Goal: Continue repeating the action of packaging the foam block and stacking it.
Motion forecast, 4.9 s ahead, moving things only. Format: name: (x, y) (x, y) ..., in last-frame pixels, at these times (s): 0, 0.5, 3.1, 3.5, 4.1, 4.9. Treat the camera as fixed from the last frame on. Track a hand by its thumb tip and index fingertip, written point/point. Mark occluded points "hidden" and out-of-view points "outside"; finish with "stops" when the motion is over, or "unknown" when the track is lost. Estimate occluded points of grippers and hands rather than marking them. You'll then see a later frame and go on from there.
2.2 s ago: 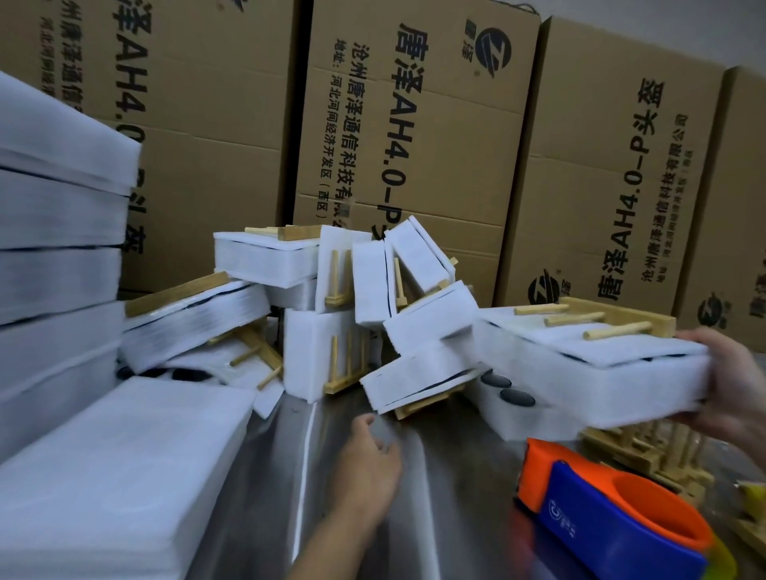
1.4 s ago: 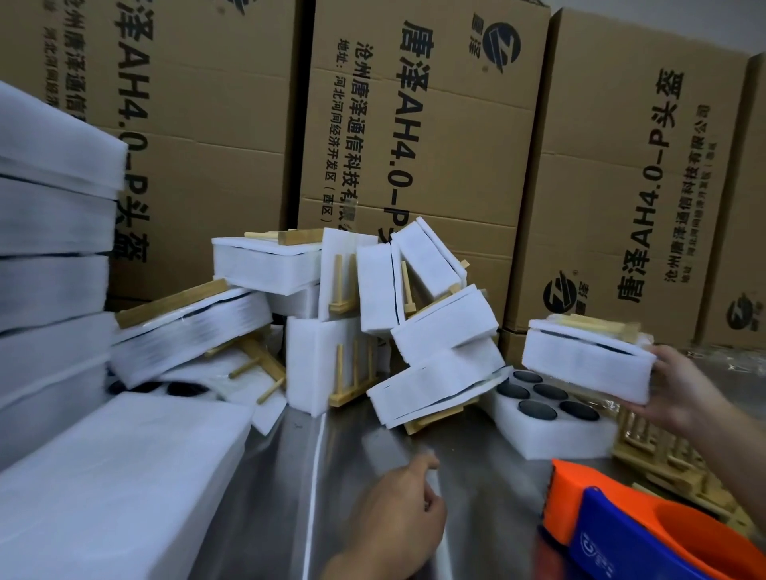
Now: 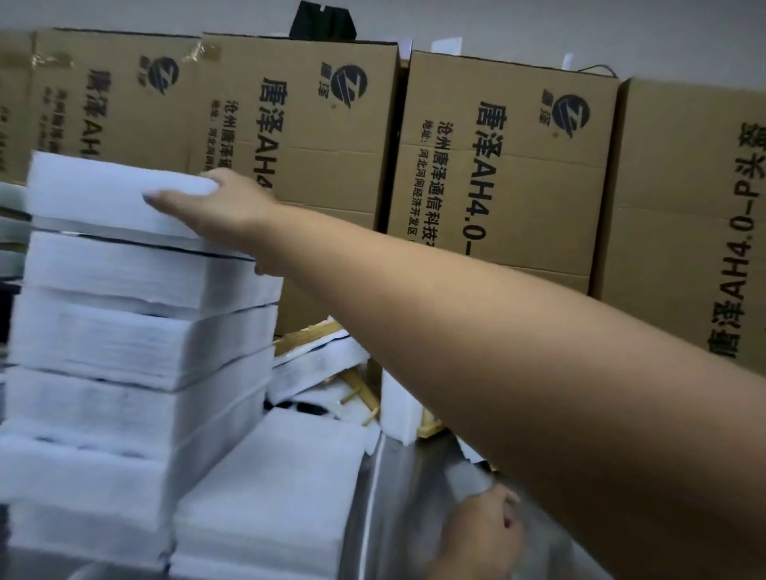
white foam block with round pockets: (120, 201) (363, 269) (495, 566) (514, 573) outside (477, 578)
thin white foam sheet: (281, 476) (281, 476) (396, 404) (521, 490) (504, 507) (485, 504)
right hand: (147, 179)/(208, 165) (401, 287)/(422, 282) (490, 458)/(478, 425) (633, 555)/(614, 517) outside/(597, 564) outside

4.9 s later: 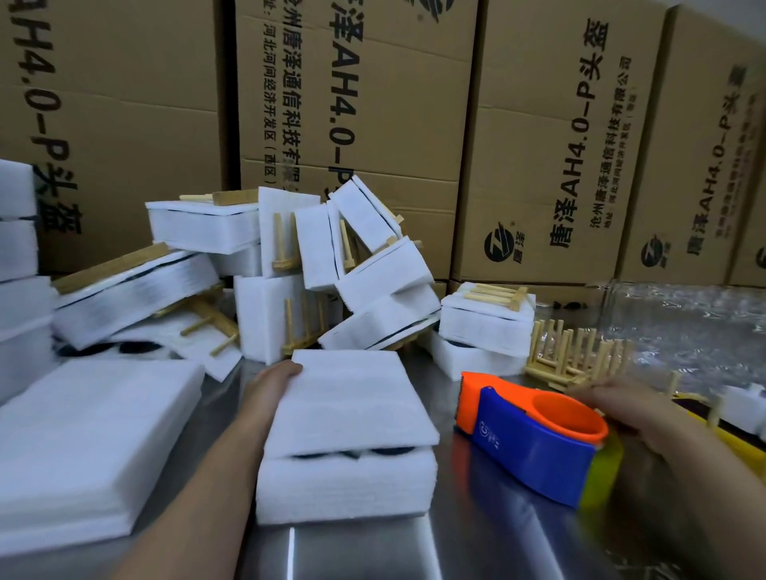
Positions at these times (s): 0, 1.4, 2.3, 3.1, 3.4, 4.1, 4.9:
white foam block with round pockets: (347, 464) (347, 466) (350, 470) (373, 469) stops
thin white foam sheet: (349, 402) (348, 402) (351, 405) (370, 405) (363, 405) (373, 409) (373, 409)
wooden three-peg rack: hidden (406, 335) (385, 392) stops
blue and orange tape dispenser: (539, 437) (539, 437) (522, 430) (457, 310) (437, 331) (419, 330) (414, 326)
left hand: (301, 363)/(299, 368) (300, 362)/(303, 349) (299, 363)/(300, 351) (311, 366)/(314, 357) (311, 367)/(316, 361) (321, 270)/(345, 298) (306, 303)/(310, 309)
right hand: (569, 398)/(566, 405) (417, 359)/(409, 332) (489, 462)/(511, 406) (511, 291)/(507, 270) (475, 299)/(463, 288) (455, 285)/(445, 285) (435, 341)/(447, 265)

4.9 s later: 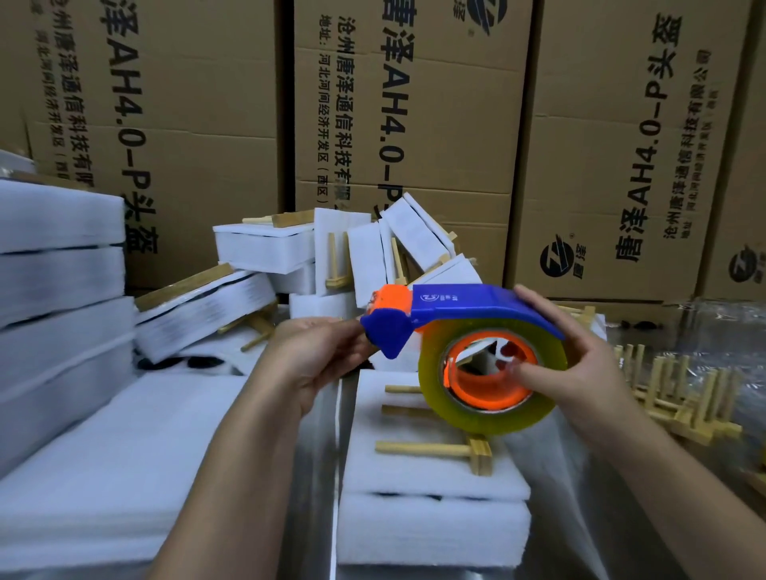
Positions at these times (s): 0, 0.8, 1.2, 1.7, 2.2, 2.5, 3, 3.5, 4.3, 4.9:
blue and orange tape dispenser: (479, 354) (620, 411) (612, 447) (616, 450) (613, 448) (615, 449) (662, 428) (641, 452) (596, 444) (620, 453)
left hand: (364, 326)/(369, 333) (281, 413)/(271, 421) (334, 447)/(330, 453) (348, 446)/(342, 384) (386, 351)/(392, 326) (481, 394)/(463, 368) (474, 393)/(463, 367) (475, 396)/(463, 372) stops
right hand: (502, 371)/(517, 290) (666, 435)/(633, 341) (646, 480)/(627, 393) (643, 478)/(632, 395) (641, 477)/(630, 391) (644, 482)/(632, 392) (700, 458)/(664, 357) (676, 468)/(617, 384) (608, 428)/(546, 385) (644, 465)/(596, 391)

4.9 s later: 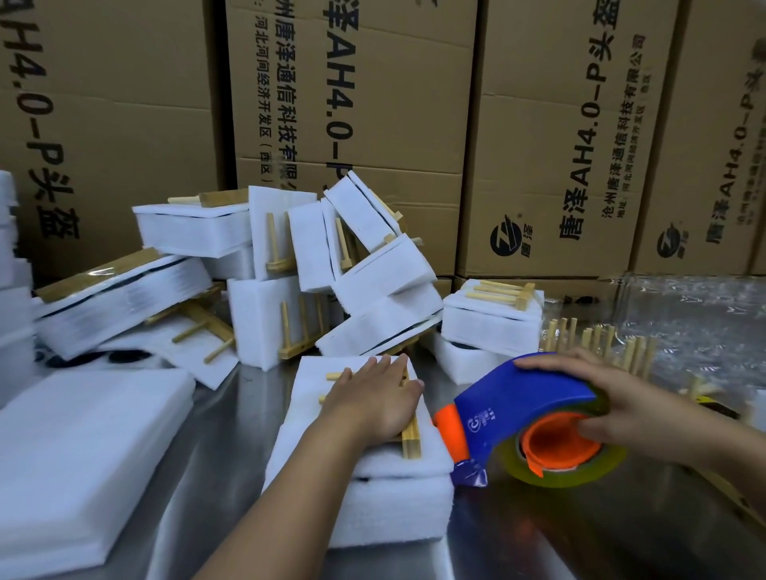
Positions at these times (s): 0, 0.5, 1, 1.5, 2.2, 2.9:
white foam block with round pockets: (389, 493) (389, 493) (389, 493) (363, 487) (435, 400) (475, 283)
thin white foam sheet: (377, 454) (377, 454) (377, 454) (369, 409) (438, 328) (476, 259)
wooden three-peg rack: (409, 435) (409, 435) (409, 435) (402, 395) (466, 313) (488, 249)
blue and orange tape dispenser: (536, 421) (574, 442) (563, 442) stops
left hand: (418, 375)/(406, 347) (410, 373)/(406, 355) (297, 359)/(311, 378) (300, 368)/(314, 363) (308, 364)/(322, 370) (343, 444)/(354, 442)
right hand: (562, 429)/(517, 364) (634, 568)/(576, 435) (506, 408)/(491, 359) (422, 377)/(391, 390) (538, 383)/(478, 359) (529, 244)/(539, 279)

